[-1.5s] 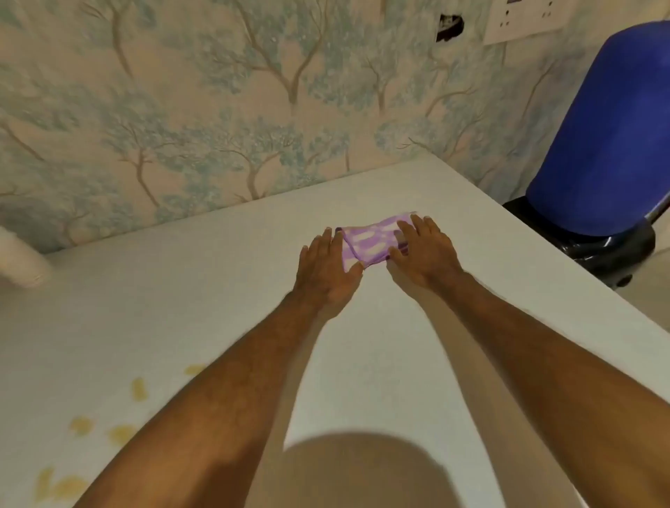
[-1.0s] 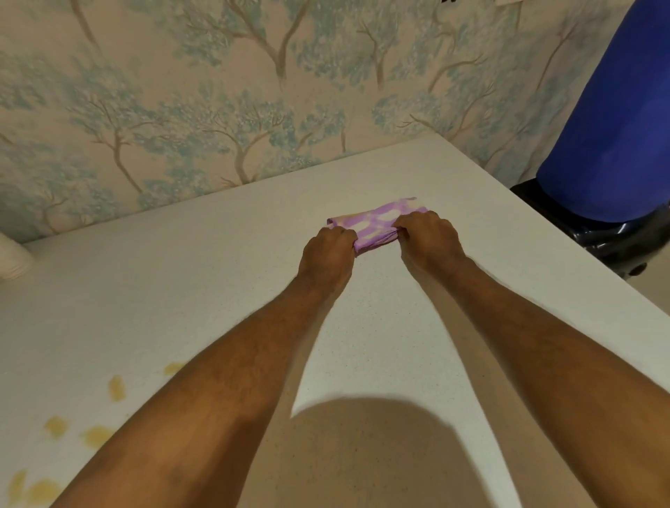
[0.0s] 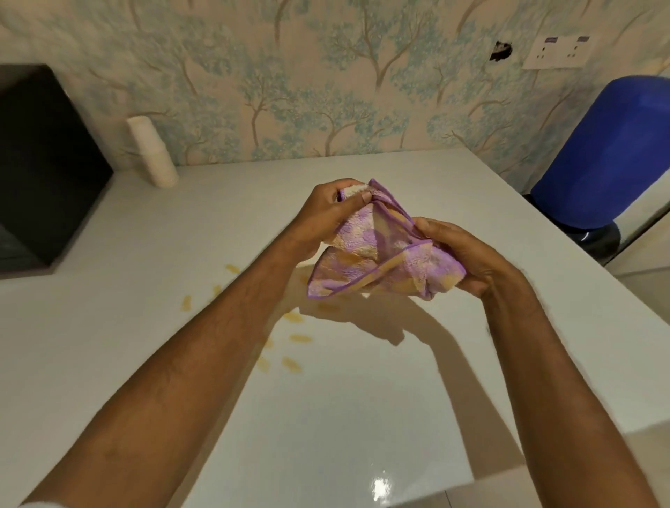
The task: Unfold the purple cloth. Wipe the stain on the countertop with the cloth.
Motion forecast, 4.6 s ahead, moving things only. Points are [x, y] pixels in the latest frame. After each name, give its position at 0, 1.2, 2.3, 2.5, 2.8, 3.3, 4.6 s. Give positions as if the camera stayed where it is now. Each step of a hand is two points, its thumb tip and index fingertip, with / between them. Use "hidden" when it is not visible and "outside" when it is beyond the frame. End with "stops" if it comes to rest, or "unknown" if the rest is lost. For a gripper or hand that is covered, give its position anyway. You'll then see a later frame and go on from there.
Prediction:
purple and white patterned cloth: [385, 251] [310, 281] [341, 351] [355, 320] [338, 291] [340, 304] [224, 265]
left hand: [369, 196]/[372, 198] [261, 300]/[283, 237] [246, 323]/[253, 309] [185, 356]/[180, 335] [161, 374]/[147, 354] stops
right hand: [411, 225]/[391, 231] [319, 206]/[328, 235] [327, 368]/[321, 333] [342, 331]/[346, 305] [309, 299]/[324, 276] [322, 310]/[330, 291] [199, 281]/[205, 263]

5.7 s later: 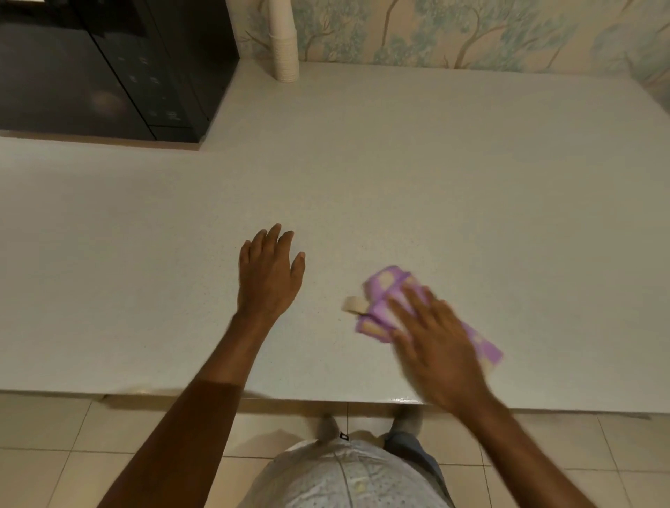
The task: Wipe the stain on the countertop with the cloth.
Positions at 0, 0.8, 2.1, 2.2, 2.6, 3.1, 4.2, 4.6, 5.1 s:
purple and white patterned cloth: [414, 314] [349, 327] [293, 213] [274, 208] [423, 168] [336, 215] [553, 267] [528, 186] [445, 161]
left hand: [299, 256]/[285, 236] [269, 257]/[254, 239] [261, 256]/[244, 242] [260, 257]/[243, 242] [259, 257]/[243, 241] [268, 253]/[252, 235] [385, 223]/[372, 202] stops
right hand: [400, 330]/[393, 300] [331, 353]/[322, 318] [271, 225]/[273, 203] [253, 220]/[251, 200] [406, 172]/[411, 159] [331, 225]/[330, 206] [537, 264]/[540, 247] [508, 182]/[520, 176] [445, 166]/[444, 153]

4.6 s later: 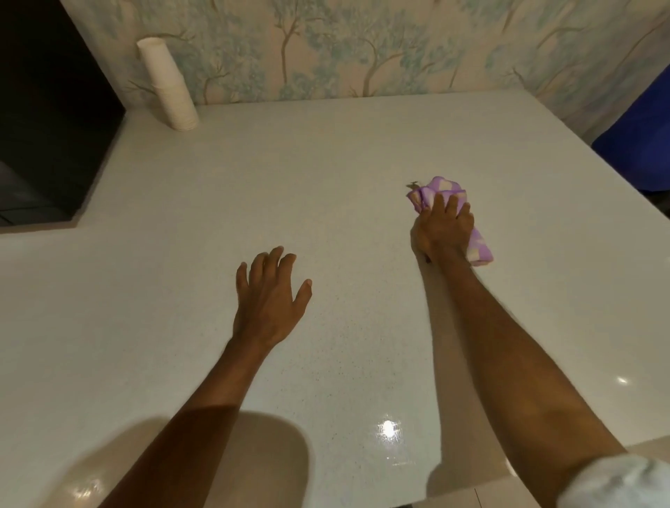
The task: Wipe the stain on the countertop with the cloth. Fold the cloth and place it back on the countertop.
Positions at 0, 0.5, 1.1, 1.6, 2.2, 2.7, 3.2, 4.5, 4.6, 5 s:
purple and white patterned cloth: [448, 215] [362, 199] [354, 164] [285, 204] [168, 420] [329, 367] [530, 358] [441, 192] [456, 176] [507, 153]
left hand: [304, 284]/[288, 260] [305, 281]/[289, 259] [304, 281]/[288, 261] [202, 315]/[186, 294] [94, 353]/[78, 337] [216, 345]/[198, 316] [315, 335]/[303, 304] [437, 158]/[448, 175] [451, 169]/[458, 164] [497, 138]/[502, 131]
right hand: [427, 214]/[439, 204] [363, 205]/[360, 190] [330, 171]/[338, 160] [266, 211]/[271, 197] [144, 468]/[140, 418] [299, 394]/[308, 350] [511, 360]/[520, 336] [461, 209]/[445, 183] [471, 204]/[464, 176] [541, 172]/[531, 178]

